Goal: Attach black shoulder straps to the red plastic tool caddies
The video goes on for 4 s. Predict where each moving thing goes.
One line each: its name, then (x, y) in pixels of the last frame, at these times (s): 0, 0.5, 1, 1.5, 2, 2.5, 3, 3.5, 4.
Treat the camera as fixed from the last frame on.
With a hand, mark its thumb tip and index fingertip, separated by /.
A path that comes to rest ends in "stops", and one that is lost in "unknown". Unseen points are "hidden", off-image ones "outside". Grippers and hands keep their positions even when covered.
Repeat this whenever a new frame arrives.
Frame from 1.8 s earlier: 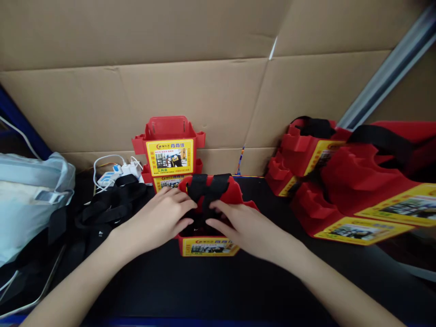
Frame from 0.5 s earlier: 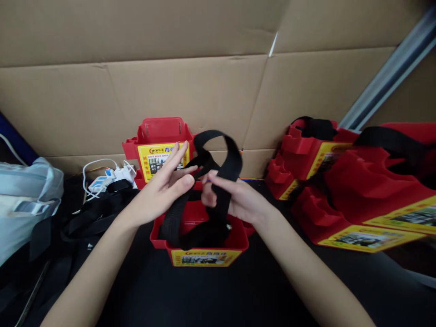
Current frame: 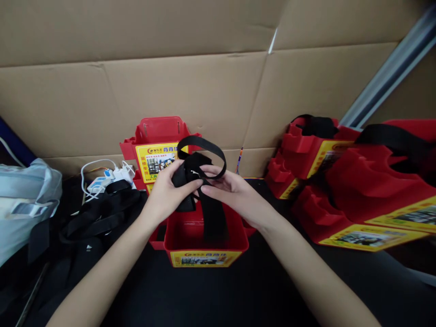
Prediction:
black shoulder strap: (198, 177) (196, 188) (197, 193) (197, 198) (196, 194) (214, 190) (209, 186) (193, 189) (204, 187)
left hand: (204, 183)/(200, 168) (187, 189)/(191, 181) (202, 197)/(210, 187) (187, 205)/(196, 206) (166, 167)/(171, 162) (206, 204)/(204, 169) (177, 198)/(166, 207) (190, 191)/(186, 173) (114, 197)/(110, 194)
right hand: (204, 182)/(202, 168) (214, 188)/(206, 167) (210, 195)/(208, 202) (202, 202)/(205, 212) (232, 212)/(239, 219) (217, 182)/(238, 190) (241, 162)/(251, 171) (213, 174)/(205, 178) (321, 129)/(321, 135)

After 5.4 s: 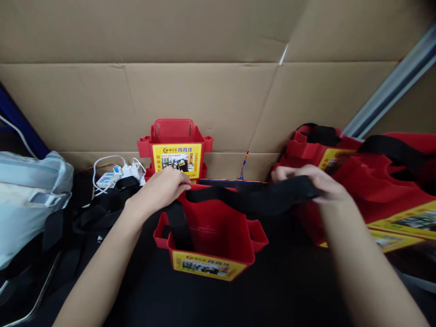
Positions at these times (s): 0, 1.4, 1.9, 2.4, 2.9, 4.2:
red plastic tool caddy with yellow label: (208, 236) (219, 241) (217, 238) (215, 236) (205, 227) (191, 229)
black shoulder strap: (235, 198) (200, 225) (202, 210) (228, 225) hidden (223, 236)
left hand: (187, 186)/(189, 191) (200, 193)/(200, 196) (166, 183)/(175, 185) (191, 195)/(189, 195) (178, 186)/(176, 189) (183, 193)/(184, 197)
right hand: (241, 190)/(240, 188) (207, 204)/(212, 212) (207, 214)/(194, 203) (240, 222)/(241, 239) unknown

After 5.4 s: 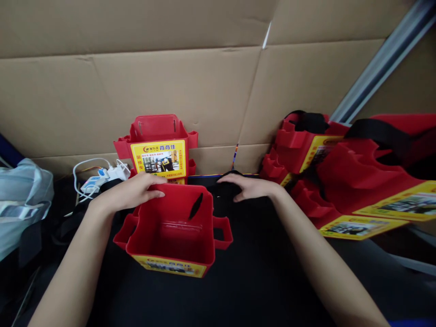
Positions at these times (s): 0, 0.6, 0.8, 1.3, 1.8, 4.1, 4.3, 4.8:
red plastic tool caddy with yellow label: (174, 233) (179, 233) (188, 233) (234, 175) (227, 172) stops
black shoulder strap: (228, 189) (226, 189) (236, 228) (254, 255) (190, 256) hidden hidden hidden
red plastic tool caddy with yellow label: (383, 173) (383, 173) (383, 173) (383, 173) (383, 173) hidden (193, 248) (185, 224)
black shoulder strap: (387, 138) (387, 138) (387, 138) (387, 138) (387, 138) hidden (195, 200) (185, 204)
left hand: (165, 193)/(166, 195) (162, 232)/(169, 202) (172, 262)/(171, 265) (227, 182)/(224, 179) (162, 196)/(156, 193) (125, 216)/(134, 200) (156, 218)/(159, 182) (164, 193)/(166, 173)
right hand: (237, 197)/(224, 181) (227, 201)/(227, 189) (242, 244)/(235, 223) (269, 280)/(254, 253) (204, 303)/(189, 249) unknown

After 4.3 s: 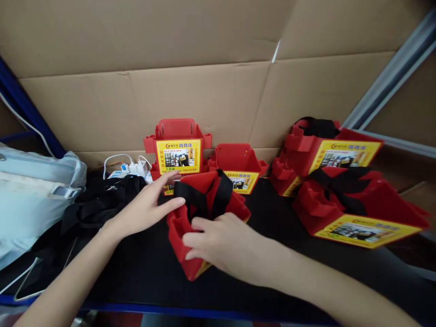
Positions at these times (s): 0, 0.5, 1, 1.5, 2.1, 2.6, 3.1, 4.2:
red plastic tool caddy with yellow label: (208, 223) (199, 209) (207, 212) stops
black shoulder strap: (206, 196) (196, 200) (196, 181) (199, 173) (202, 185) (206, 182) (213, 178) (209, 180)
left hand: (178, 198)/(180, 171) (182, 184)/(184, 168) (195, 216)/(193, 205) (216, 214)/(214, 213) (199, 161)/(198, 160) (210, 179)/(208, 178) (206, 183)/(208, 178) (204, 166)/(204, 165)
right hand: (202, 248)/(204, 247) (200, 208)/(200, 191) (204, 166)/(200, 171) (204, 168)/(196, 157) (211, 181)/(202, 179) (215, 171)/(206, 161) (214, 168)/(215, 172) (214, 169)/(212, 164)

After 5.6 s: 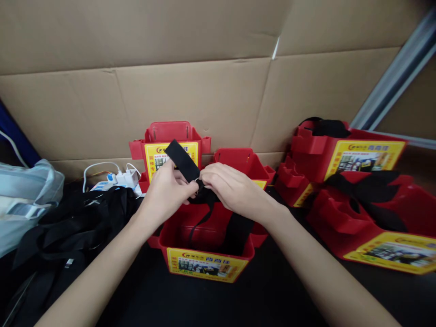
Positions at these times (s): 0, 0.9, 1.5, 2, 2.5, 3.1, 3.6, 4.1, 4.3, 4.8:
red plastic tool caddy with yellow label: (208, 238) (208, 238) (208, 238) (208, 238) (205, 234) (204, 233) (208, 232) (207, 229) (208, 233) (198, 237)
black shoulder strap: (203, 189) (211, 201) (239, 183) (204, 196) (192, 196) (192, 198) (224, 195) (275, 190) (219, 230) (239, 215)
left hand: (198, 183)/(193, 171) (196, 182)/(200, 177) (137, 168)/(136, 172) (137, 181)/(140, 175) (182, 183)/(186, 184) (180, 182)/(183, 186) (184, 184)/(187, 189) (180, 184)/(184, 186) (180, 184)/(184, 186) (184, 198)/(190, 193)
right hand: (209, 183)/(204, 186) (208, 189)/(197, 176) (300, 158)/(293, 191) (272, 216)/(265, 223) (189, 205)/(189, 198) (192, 197)/(200, 191) unknown

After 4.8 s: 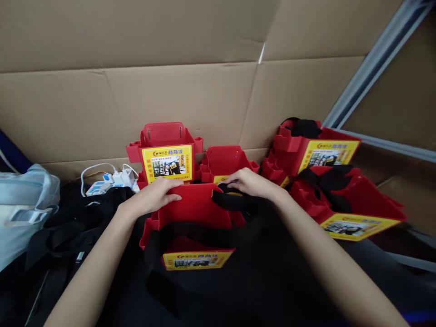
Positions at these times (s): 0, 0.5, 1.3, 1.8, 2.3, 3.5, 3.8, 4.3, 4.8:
red plastic tool caddy with yellow label: (194, 229) (190, 229) (185, 233) (186, 234) (185, 234) (282, 137) (243, 145) (236, 147) (238, 148)
black shoulder strap: (228, 207) (203, 206) (232, 194) hidden hidden (205, 246) (206, 246) (203, 246) (206, 239)
left hand: (180, 196)/(186, 192) (178, 196)/(183, 193) (176, 199)/(181, 192) (176, 198)/(181, 191) (176, 199)/(181, 195) (265, 172)/(243, 170) (245, 158)/(239, 154) (234, 161)/(239, 146) (202, 274)/(188, 218)
right hand: (234, 186)/(228, 190) (220, 189)/(215, 193) (248, 176)/(237, 169) unknown

